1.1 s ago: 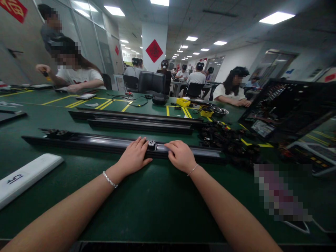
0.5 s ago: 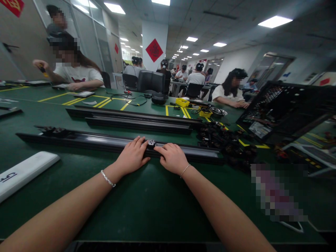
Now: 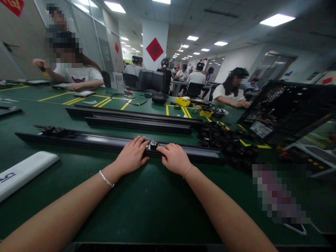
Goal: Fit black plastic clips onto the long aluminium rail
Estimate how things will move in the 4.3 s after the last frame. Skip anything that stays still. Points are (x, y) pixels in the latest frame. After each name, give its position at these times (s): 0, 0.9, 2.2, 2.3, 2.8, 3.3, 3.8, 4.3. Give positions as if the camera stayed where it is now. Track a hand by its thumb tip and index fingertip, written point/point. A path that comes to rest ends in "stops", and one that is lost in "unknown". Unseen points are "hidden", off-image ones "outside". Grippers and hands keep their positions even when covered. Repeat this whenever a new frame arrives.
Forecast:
black plastic clip: (153, 145) (159, 145) (167, 146) (169, 146) (171, 147) (175, 147) (176, 147) (178, 147)
right hand: (163, 157)/(157, 149) (169, 158)/(162, 149) (178, 158)/(170, 151) (179, 158)/(171, 151) (180, 158)/(173, 152) (183, 156)/(178, 153) (184, 156)/(180, 154) (187, 155)/(182, 154)

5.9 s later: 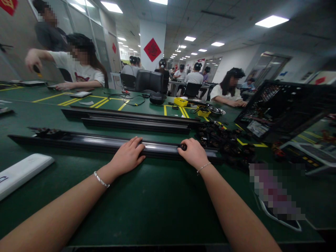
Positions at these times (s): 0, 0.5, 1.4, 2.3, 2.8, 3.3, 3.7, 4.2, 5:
black plastic clip: (184, 146) (188, 146) (196, 146) (201, 144) (201, 143) (203, 143) (205, 144) (208, 146) (217, 147)
right hand: (179, 148)/(181, 146) (187, 149)/(188, 147) (193, 149)/(195, 146) (196, 149)/(199, 146) (196, 150)/(200, 146) (200, 150)/(204, 146) (201, 150)/(206, 146) (205, 151)/(209, 147) (213, 152)/(217, 149)

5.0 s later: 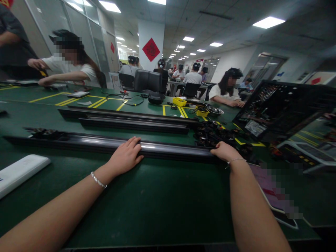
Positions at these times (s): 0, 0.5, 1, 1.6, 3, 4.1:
black plastic clip: (216, 147) (222, 147) (228, 147) hidden hidden hidden
black plastic clip: (49, 132) (49, 132) (49, 132) (49, 132) hidden (60, 133)
left hand: (142, 156)/(140, 151) (142, 156)/(140, 151) (142, 156)/(140, 151) (138, 148)/(137, 141) (72, 134)/(56, 130) (74, 136)/(60, 129)
right hand: (212, 152)/(215, 148) (218, 153)/(221, 150) (225, 150)/(227, 149) (222, 142)/(220, 137) (187, 148)/(183, 145) (187, 148)/(183, 145)

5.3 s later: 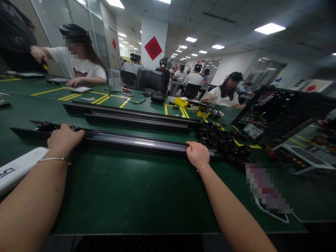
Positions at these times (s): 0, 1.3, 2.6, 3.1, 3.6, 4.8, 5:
black plastic clip: (75, 130) (84, 130) (94, 132) (100, 132) (102, 132) (107, 132) (107, 132)
left hand: (86, 130)/(69, 129) (92, 131)/(78, 131) (103, 133)/(90, 133) (108, 134)/(94, 134) (110, 134)/(97, 134) (114, 133)/(101, 136) (113, 132)/(101, 136)

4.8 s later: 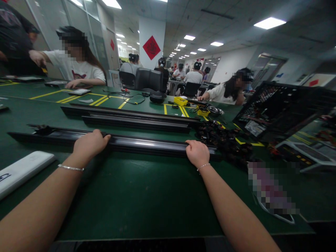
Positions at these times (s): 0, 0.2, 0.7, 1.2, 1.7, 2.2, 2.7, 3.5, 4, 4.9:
black plastic clip: (104, 134) (104, 134) (107, 135) (110, 136) (110, 136) (116, 137) (125, 139) (133, 140) (138, 141) (140, 141)
left hand: (111, 135)/(99, 138) (111, 134)/(99, 138) (115, 135)/(103, 138) (117, 137)/(109, 139) (116, 138)/(110, 139) (123, 138)/(115, 140) (130, 140)/(124, 141) (133, 144)/(130, 139) (133, 148)/(134, 139) (136, 151)/(135, 135)
right hand: (190, 146)/(186, 143) (190, 146)/(186, 143) (190, 146)/(186, 143) (190, 145)/(186, 143) (190, 145)/(186, 143) (190, 146)/(186, 143) (189, 145)/(185, 143) (189, 145)/(186, 143) (160, 151)/(156, 144) (149, 153)/(142, 145)

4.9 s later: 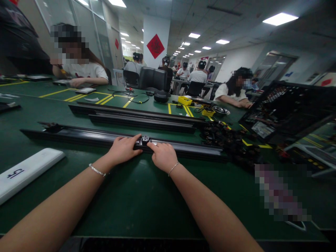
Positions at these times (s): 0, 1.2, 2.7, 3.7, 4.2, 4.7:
black plastic clip: (145, 141) (154, 142) (162, 143) (168, 144) (171, 144) (172, 144)
right hand: (154, 153)/(148, 144) (162, 153)/(156, 146) (170, 154)/(164, 147) (178, 158)/(171, 147) (180, 158)/(174, 148) (181, 158)/(175, 148)

